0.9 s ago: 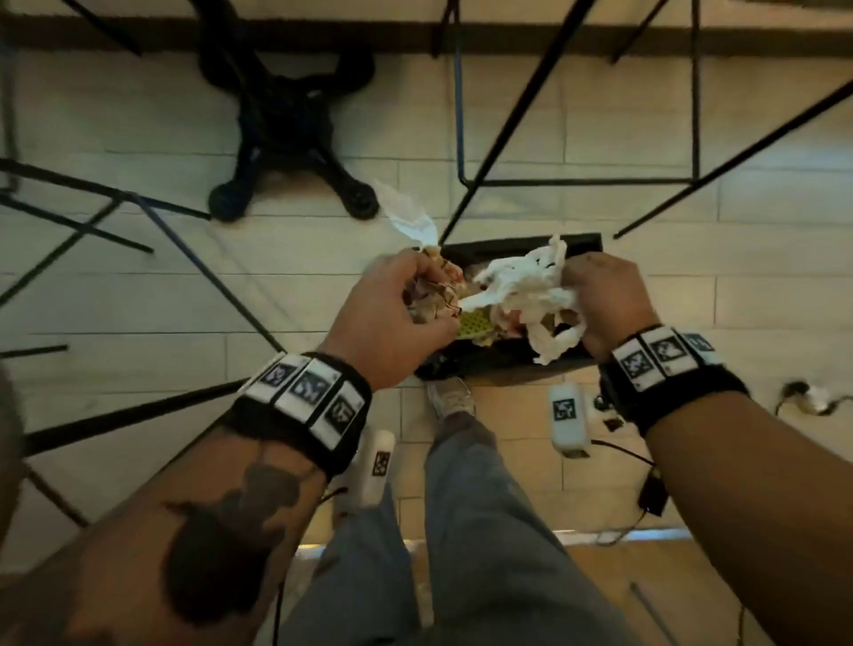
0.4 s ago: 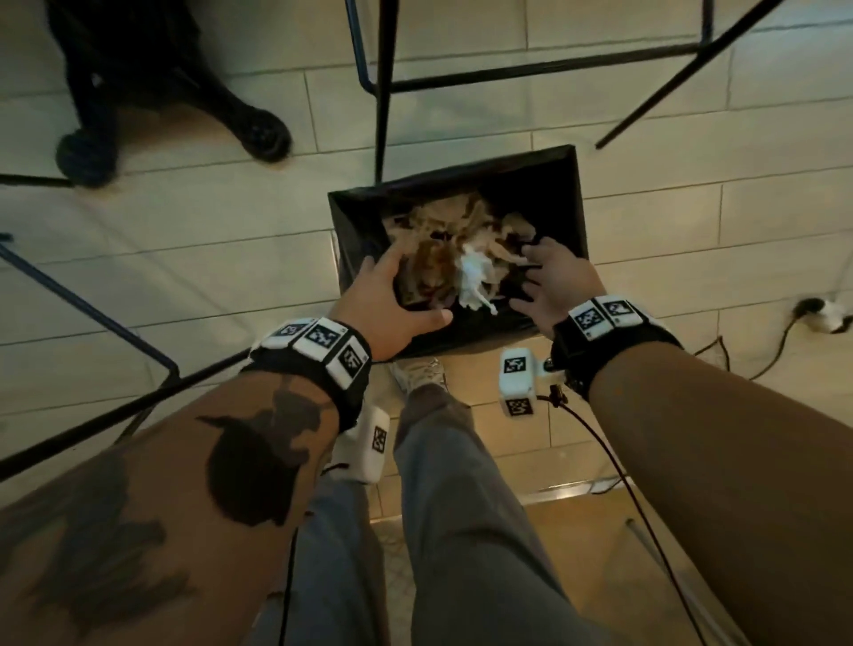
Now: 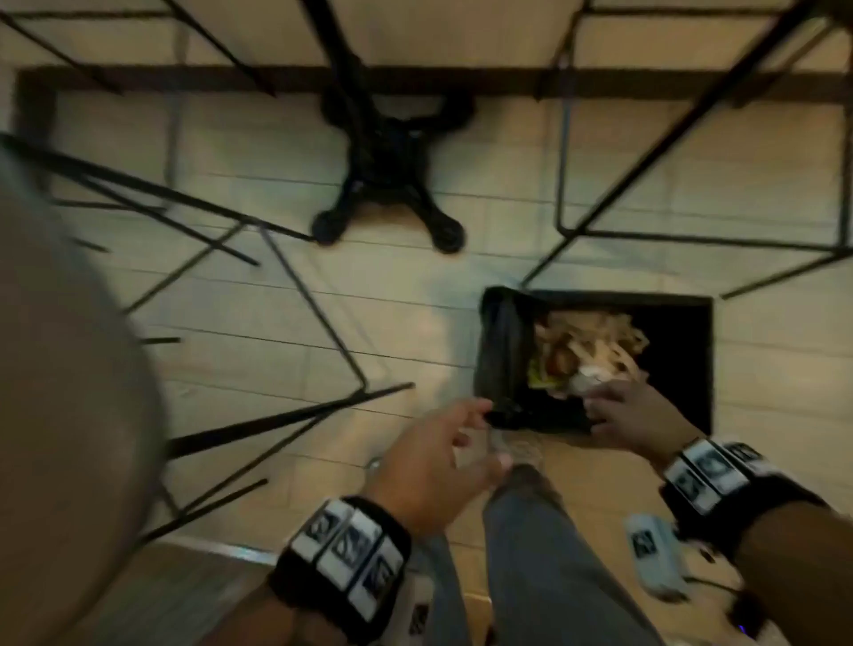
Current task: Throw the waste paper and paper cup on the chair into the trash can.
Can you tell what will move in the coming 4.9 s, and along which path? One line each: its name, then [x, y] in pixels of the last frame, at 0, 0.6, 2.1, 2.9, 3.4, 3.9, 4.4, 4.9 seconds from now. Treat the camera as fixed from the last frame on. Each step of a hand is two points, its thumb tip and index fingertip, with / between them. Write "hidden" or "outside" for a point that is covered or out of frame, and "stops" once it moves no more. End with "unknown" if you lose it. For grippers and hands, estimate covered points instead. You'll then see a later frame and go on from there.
pale paper cup: hidden outside [152, 385] [595, 370] hidden hidden hidden hidden
bunch of white and tan paper: hidden outside [469, 320] [646, 386] hidden hidden hidden hidden
left hand: [513, 457]/[498, 401] outside [240, 420]/[166, 409] [604, 389]/[548, 344] [459, 466]/[447, 418] outside outside outside
right hand: [590, 404]/[586, 403] outside [469, 356]/[474, 352] [655, 369]/[649, 378] [524, 401]/[521, 402] outside outside outside

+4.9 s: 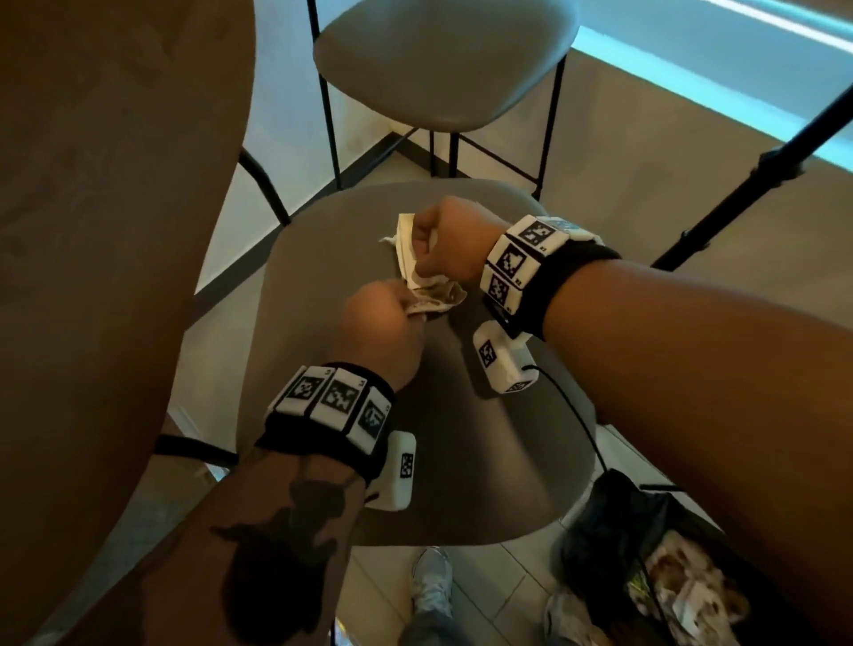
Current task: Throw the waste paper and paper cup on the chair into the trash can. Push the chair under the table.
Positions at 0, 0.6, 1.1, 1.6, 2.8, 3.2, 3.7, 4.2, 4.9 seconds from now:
twisted brown paper strip: [435, 297] [836, 613] [741, 633] [728, 621] hidden hidden hidden hidden hidden
torn white paper napkin: [412, 248] [828, 545] [771, 632] [735, 632] hidden hidden hidden hidden hidden
gray chair with wooden backrest: [413, 366] [413, 366] [413, 366] [413, 366] [413, 366] [383, 287] [447, 311] [520, 288] [608, 294]
left hand: [422, 306]/[424, 314] [825, 604]/[827, 608] [732, 624]/[725, 625] [711, 624]/[664, 560] outside outside [31, 581]/[9, 495] [314, 372]/[276, 32] [702, 379]/[594, 252]
right hand: [418, 268]/[418, 255] [829, 580]/[848, 575] [774, 640]/[776, 640] outside unknown

